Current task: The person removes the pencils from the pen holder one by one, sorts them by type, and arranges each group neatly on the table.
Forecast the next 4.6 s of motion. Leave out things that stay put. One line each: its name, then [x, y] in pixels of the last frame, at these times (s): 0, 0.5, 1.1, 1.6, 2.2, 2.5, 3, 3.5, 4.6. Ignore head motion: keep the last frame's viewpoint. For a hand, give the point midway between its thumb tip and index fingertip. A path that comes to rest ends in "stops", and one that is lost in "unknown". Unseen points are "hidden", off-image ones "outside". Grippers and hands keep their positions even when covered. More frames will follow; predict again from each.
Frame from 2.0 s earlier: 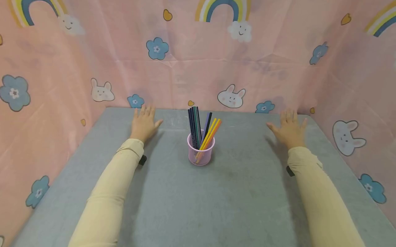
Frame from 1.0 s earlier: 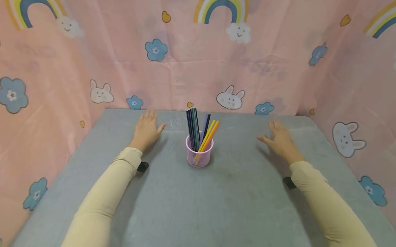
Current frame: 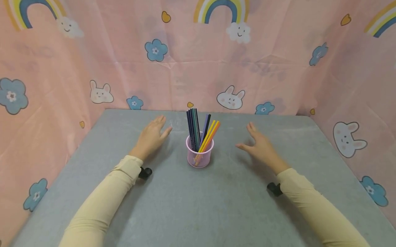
left hand: [175, 123] [177, 126] [182, 130] [188, 133] [193, 136] stops
right hand: [247, 135] [240, 137] [234, 140] [229, 141] [224, 138] [221, 137] [221, 134] [220, 132] [221, 126]

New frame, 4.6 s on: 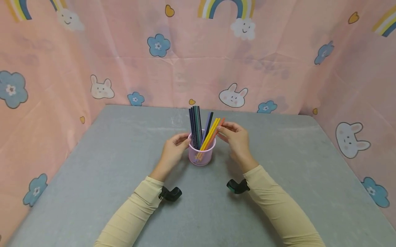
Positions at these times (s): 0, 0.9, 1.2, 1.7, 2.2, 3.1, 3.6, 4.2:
orange pencil with yellow eraser: [212, 138] [231, 118] [239, 119] [236, 135] [234, 143] [231, 151] [230, 155] [230, 157]
right hand: [224, 125] [245, 103] [249, 102] [244, 117] [240, 125] [235, 134] [233, 139] [233, 141]

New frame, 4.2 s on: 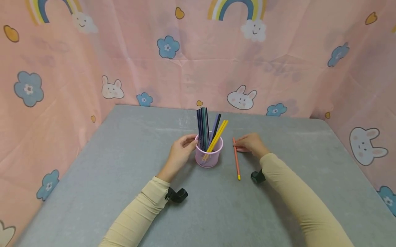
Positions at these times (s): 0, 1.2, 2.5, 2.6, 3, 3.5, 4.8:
yellow pencil with blue eraser: [216, 141] [216, 141] [216, 141] [216, 140] [216, 137] [224, 131] [245, 120]
right hand: [240, 143] [234, 131] [227, 129] [226, 129] [227, 126] [236, 120] [258, 106]

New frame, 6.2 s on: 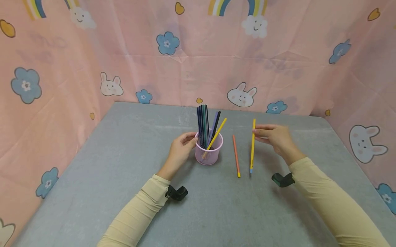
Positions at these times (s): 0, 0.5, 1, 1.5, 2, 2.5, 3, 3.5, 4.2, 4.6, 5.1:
yellow pencil with blue eraser: [252, 146] [251, 151] [249, 153] [247, 155] stops
right hand: [258, 129] [255, 133] [252, 136] [249, 139] [249, 140] [250, 141] [242, 133] [233, 127] [227, 125] [227, 124] [231, 119]

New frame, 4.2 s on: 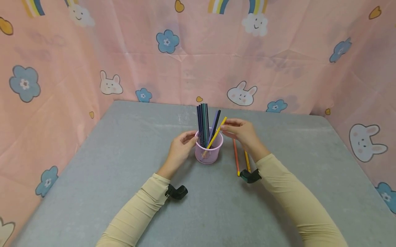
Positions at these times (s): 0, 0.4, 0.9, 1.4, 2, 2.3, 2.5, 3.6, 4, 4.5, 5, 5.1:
yellow pencil with blue eraser: [214, 137] [214, 137] [218, 133] [225, 125] [242, 118] [251, 123] [254, 127] [261, 145] [259, 150] [258, 154] stops
right hand: [227, 124] [227, 123] [231, 118] [239, 108] [257, 100] [265, 104] [267, 108] [262, 126] [261, 131] [259, 136] [258, 139] [257, 139]

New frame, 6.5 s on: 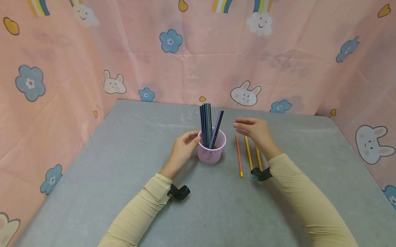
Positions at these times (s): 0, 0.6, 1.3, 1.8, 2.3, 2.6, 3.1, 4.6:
black pencil: [216, 134] [216, 134] [216, 134] [216, 134] [222, 128] [228, 122] [242, 116] [270, 143]
right hand: [240, 121] [231, 121] [226, 119] [226, 119] [233, 113] [240, 106] [255, 99] [274, 125]

